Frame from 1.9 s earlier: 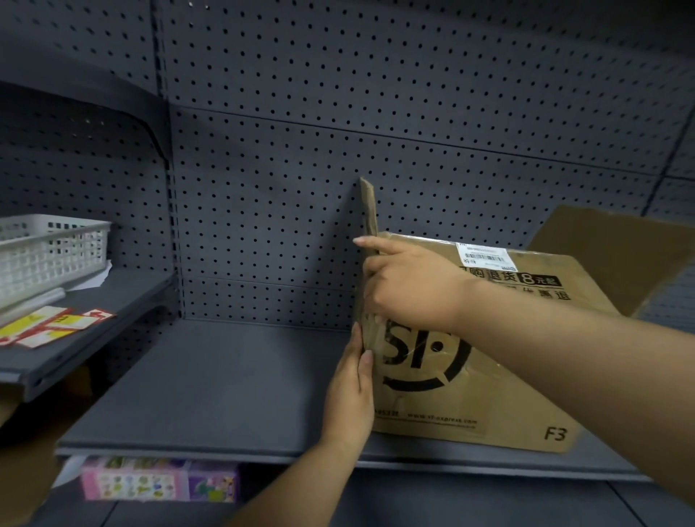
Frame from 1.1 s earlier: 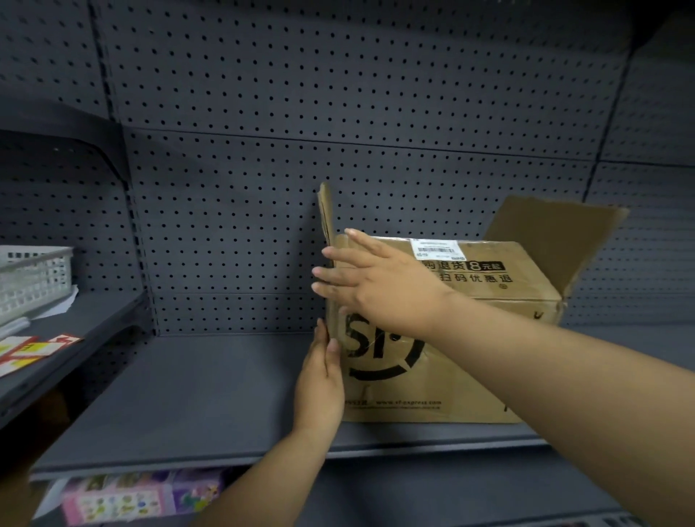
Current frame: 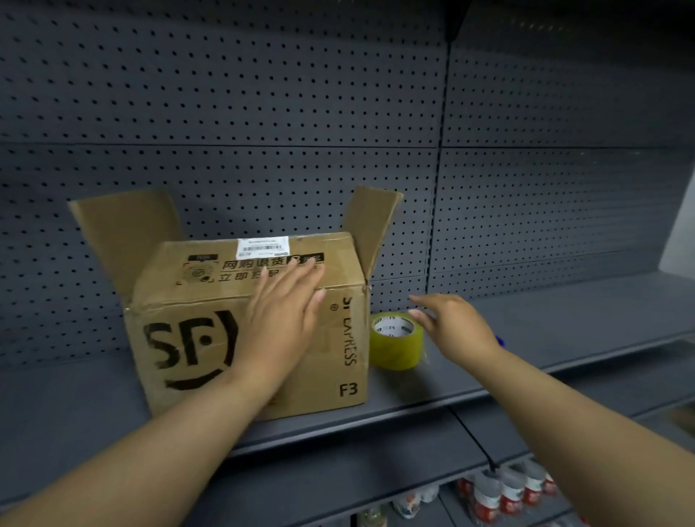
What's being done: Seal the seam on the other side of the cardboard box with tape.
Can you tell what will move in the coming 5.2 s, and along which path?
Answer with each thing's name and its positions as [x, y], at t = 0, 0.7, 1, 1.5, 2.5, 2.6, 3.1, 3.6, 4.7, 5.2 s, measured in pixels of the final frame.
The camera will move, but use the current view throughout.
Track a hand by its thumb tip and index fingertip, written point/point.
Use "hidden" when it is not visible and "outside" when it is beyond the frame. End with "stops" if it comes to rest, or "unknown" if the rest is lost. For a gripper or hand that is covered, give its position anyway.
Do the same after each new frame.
yellow packing tape roll: [395, 340] [395, 340] [395, 340] [395, 340] [395, 340] [395, 340] [392, 342] [460, 316] [398, 342] [397, 357]
left hand: [324, 289]/[320, 256] [329, 292]/[327, 269] [328, 293]/[326, 272] [331, 296]/[328, 274] [370, 279]/[340, 258] [372, 278]/[341, 256] [354, 283]/[340, 258] [464, 306]/[422, 258] [378, 273]/[364, 287] [377, 258]/[361, 294]
right hand: [409, 310]/[409, 294] [363, 260]/[374, 290] [367, 259]/[378, 291] [354, 299]/[353, 299] [355, 345]/[365, 354] [389, 332]/[389, 333] [415, 332]/[400, 326] [454, 304]/[458, 310] [415, 351]/[392, 341] [405, 355]/[388, 348]

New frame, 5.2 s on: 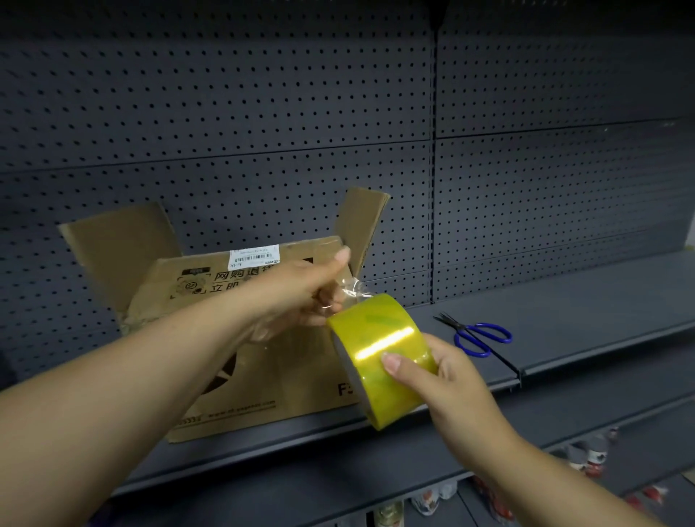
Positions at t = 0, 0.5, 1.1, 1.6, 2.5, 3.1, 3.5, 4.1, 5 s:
brown SF Express cardboard box: [248, 348] [248, 348] [248, 348] [248, 348] [248, 348] [248, 348] [248, 348] [246, 331] [246, 338]
yellow packing tape roll: [382, 361] [379, 360] [391, 344] [416, 337] [415, 351] [393, 359] [380, 361] [384, 357] [382, 354]
left hand: [358, 261]/[345, 298] [353, 300]/[351, 298] [355, 262]/[354, 265] [382, 249]/[378, 244] [352, 300]/[346, 288] [362, 285]/[351, 293] [362, 276]/[356, 282] [357, 294]/[349, 274] [339, 285]/[349, 285]
right hand: [383, 359]/[369, 353] [383, 358]/[368, 355] [397, 356]/[387, 364] [429, 361]/[387, 339] [393, 399]/[430, 328] [364, 396]/[405, 360] [382, 371]/[384, 362] [383, 363]/[389, 357] [385, 352]/[380, 347]

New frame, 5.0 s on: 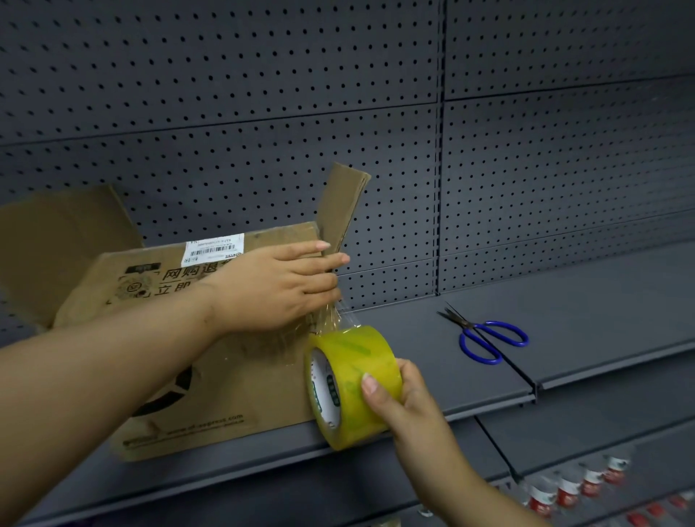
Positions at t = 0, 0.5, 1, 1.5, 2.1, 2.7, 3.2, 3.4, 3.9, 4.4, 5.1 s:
brown SF Express cardboard box: [206, 348] [197, 347] [198, 345] [196, 333] [192, 333] [191, 333] [191, 333] [189, 336] [192, 335] [192, 334] [204, 341]
yellow packing tape roll: [354, 386] [347, 410] [354, 414] [360, 411] [367, 417] [359, 409] stops
left hand: [310, 289]/[328, 286] [309, 291]/[326, 280] [315, 298]/[325, 285] [329, 332]/[331, 317] [325, 332]/[330, 316] [319, 343]/[331, 328] [320, 331]/[338, 312] [306, 311]/[325, 303] [310, 347]/[315, 346] [319, 346]/[312, 347] [328, 315]/[342, 297]
right hand: [360, 381]/[360, 366] [354, 390]/[354, 385] [347, 358]/[344, 377] [347, 356]/[351, 373] [371, 364]/[368, 388] [349, 348]/[350, 366] [351, 350]/[353, 367] stops

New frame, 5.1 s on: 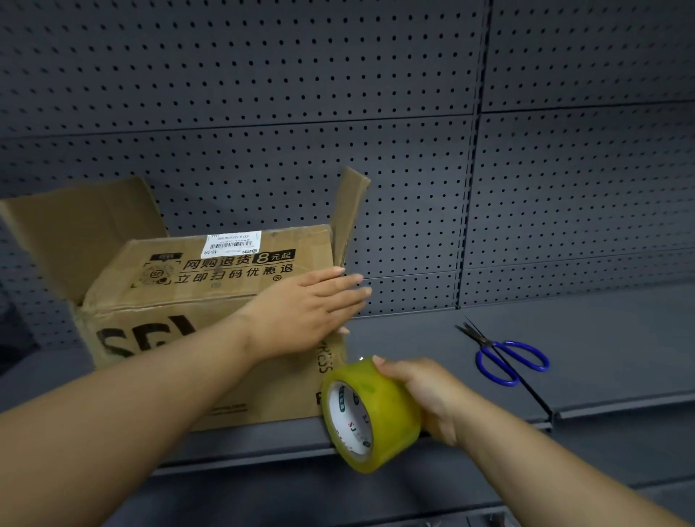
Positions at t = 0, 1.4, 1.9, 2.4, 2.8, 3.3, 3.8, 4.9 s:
yellow packing tape roll: [370, 415] [363, 420] [371, 418] [372, 417] [370, 418] [365, 426] [371, 433] [454, 370]
blue-handled scissors: [502, 354] [457, 344] [420, 340] [406, 338] [406, 339] [407, 343] [386, 351] [502, 360]
left hand: [344, 319]/[359, 302] [355, 368]/[347, 368] [360, 364]/[358, 370] [359, 364]/[353, 372] [357, 363]/[356, 371] [353, 369]/[357, 376] [357, 369]/[362, 378] [475, 340]/[454, 322]
right hand: [366, 358]/[362, 374] [434, 357]/[455, 353] [397, 356]/[425, 359] [383, 357]/[419, 352] [380, 364]/[423, 348] [379, 346]/[420, 362] [351, 376]/[404, 366] [447, 307]/[432, 319]

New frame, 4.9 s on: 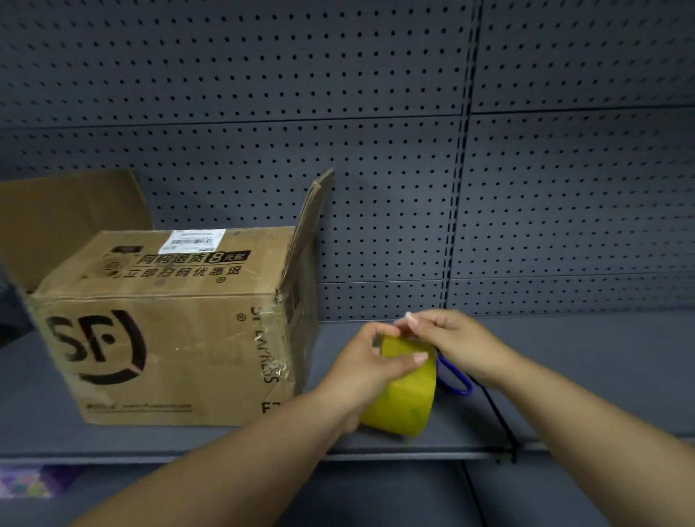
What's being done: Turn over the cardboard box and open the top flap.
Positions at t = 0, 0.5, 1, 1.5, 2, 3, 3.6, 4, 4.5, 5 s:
yellow packing tape roll: [400, 387] [395, 389] [370, 377] [382, 373] [391, 370] [392, 373] [379, 342] [381, 344] [382, 375] [382, 364]
left hand: [425, 357]/[407, 336] [418, 377]/[403, 337] [393, 357]/[373, 317] [396, 367]/[382, 323] [408, 361]/[384, 316] [404, 379]/[380, 318] [398, 348]/[365, 293] [403, 345]/[370, 291] [385, 374]/[398, 337] [365, 367]/[367, 360]
right hand: [402, 319]/[388, 331] [385, 340]/[388, 342] [402, 332]/[407, 341] [402, 339]/[397, 339] [407, 346]/[411, 352] [400, 335]/[411, 341] [414, 340]/[422, 344] [405, 350]/[418, 359] [434, 347]/[448, 355] [411, 310]/[408, 324]

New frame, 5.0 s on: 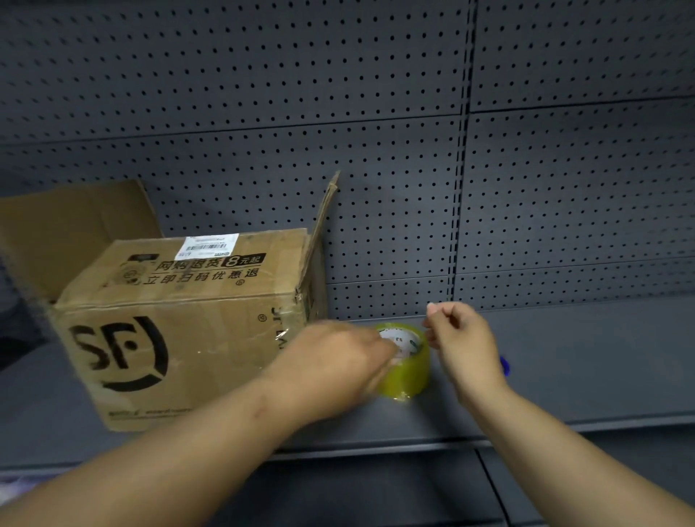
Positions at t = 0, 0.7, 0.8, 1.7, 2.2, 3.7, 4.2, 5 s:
brown SF Express cardboard box: [193, 328] [180, 338] [179, 338] [188, 332] [187, 334] [190, 334] [190, 333] [199, 340]
left hand: [388, 359]/[388, 353] [288, 290]/[294, 274] [292, 286]/[297, 275] [316, 293]/[306, 264] [316, 293]/[307, 260] [299, 270]/[302, 277] [311, 283]/[305, 269] [306, 280]/[299, 263]
right hand: [426, 303]/[423, 317] [296, 300]/[301, 290] [299, 297]/[293, 293] [312, 344]/[314, 335] [310, 355]/[311, 341] [290, 301]/[306, 316] [295, 337]/[321, 349] [308, 367]/[332, 353]

